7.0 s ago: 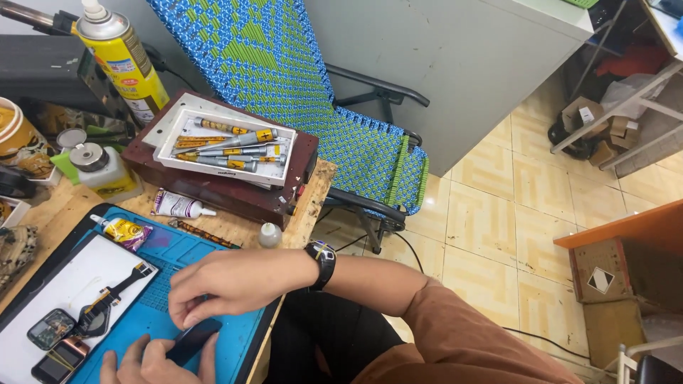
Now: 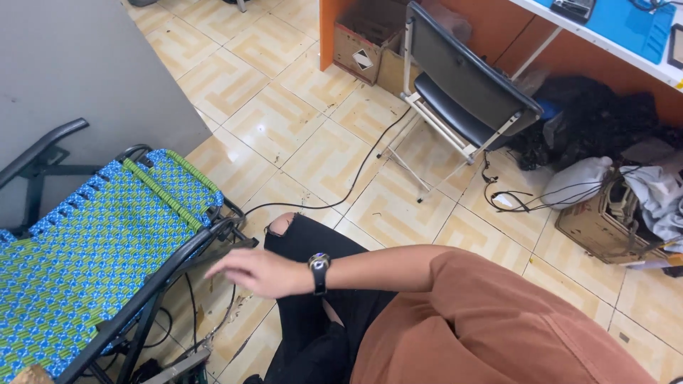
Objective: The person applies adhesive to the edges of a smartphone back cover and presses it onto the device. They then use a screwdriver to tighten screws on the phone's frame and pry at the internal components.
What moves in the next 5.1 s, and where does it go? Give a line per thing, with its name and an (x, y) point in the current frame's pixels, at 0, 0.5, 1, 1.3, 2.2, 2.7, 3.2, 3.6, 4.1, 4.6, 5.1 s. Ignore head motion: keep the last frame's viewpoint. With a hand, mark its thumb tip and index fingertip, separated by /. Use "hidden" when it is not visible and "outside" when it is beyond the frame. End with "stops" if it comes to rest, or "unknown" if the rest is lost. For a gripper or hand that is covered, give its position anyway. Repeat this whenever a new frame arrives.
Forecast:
right hand: (232, 268)/(211, 270) (248, 252)/(242, 238) (317, 224)/(316, 215) outside outside outside outside outside outside outside outside

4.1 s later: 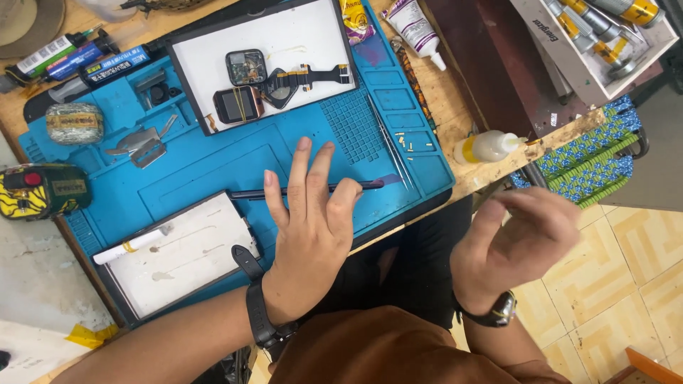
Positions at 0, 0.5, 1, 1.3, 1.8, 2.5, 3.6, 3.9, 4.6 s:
right hand: (491, 198)/(516, 195) (383, 181)/(382, 181) (382, 182)/(383, 183) stops

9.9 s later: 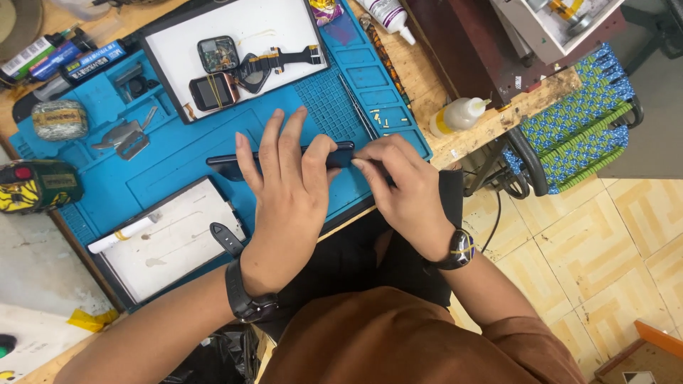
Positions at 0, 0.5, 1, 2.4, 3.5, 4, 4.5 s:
small translucent squeeze bottle with needle tip and yellow band: (457, 115) (457, 115) (463, 114) (385, 194) (390, 193) (460, 137) (459, 116)
left hand: (331, 154)/(326, 148) (332, 170)/(327, 137) (335, 171)/(325, 130) (332, 171)/(322, 126) (333, 171)/(323, 130) stops
right hand: (358, 161)/(360, 159) (472, 122)/(509, 120) (455, 124)/(487, 116) (368, 201)/(381, 170) (375, 196)/(386, 166) (443, 140)/(480, 123) (410, 163)/(406, 153)

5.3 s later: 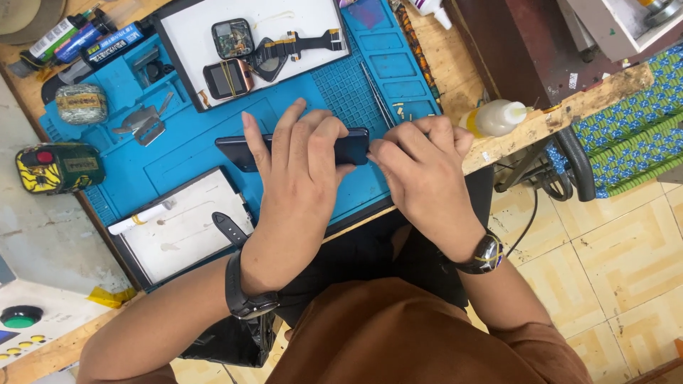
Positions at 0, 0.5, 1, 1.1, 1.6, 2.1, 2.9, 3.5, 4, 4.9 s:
dark blue smartphone: (292, 149) (293, 149) (295, 149) (294, 150) (317, 182) (282, 172) (264, 173) (282, 171) stops
left hand: (347, 163)/(341, 138) (350, 167)/(340, 132) (347, 168)/(342, 132) (348, 168)/(348, 132) (365, 189)/(351, 154) (339, 184)/(313, 163) (317, 167)/(287, 153) (331, 173)/(294, 174) (333, 174)/(292, 173) (321, 197)/(293, 170)
right hand: (372, 147)/(376, 155) (383, 144)/(375, 157) (380, 148)/(379, 161) (373, 154)/(381, 160) (385, 200)/(397, 205) (373, 180)/(342, 190) (324, 172)/(322, 166) (337, 171)/(329, 155) (335, 177)/(331, 168) (341, 176)/(333, 174)

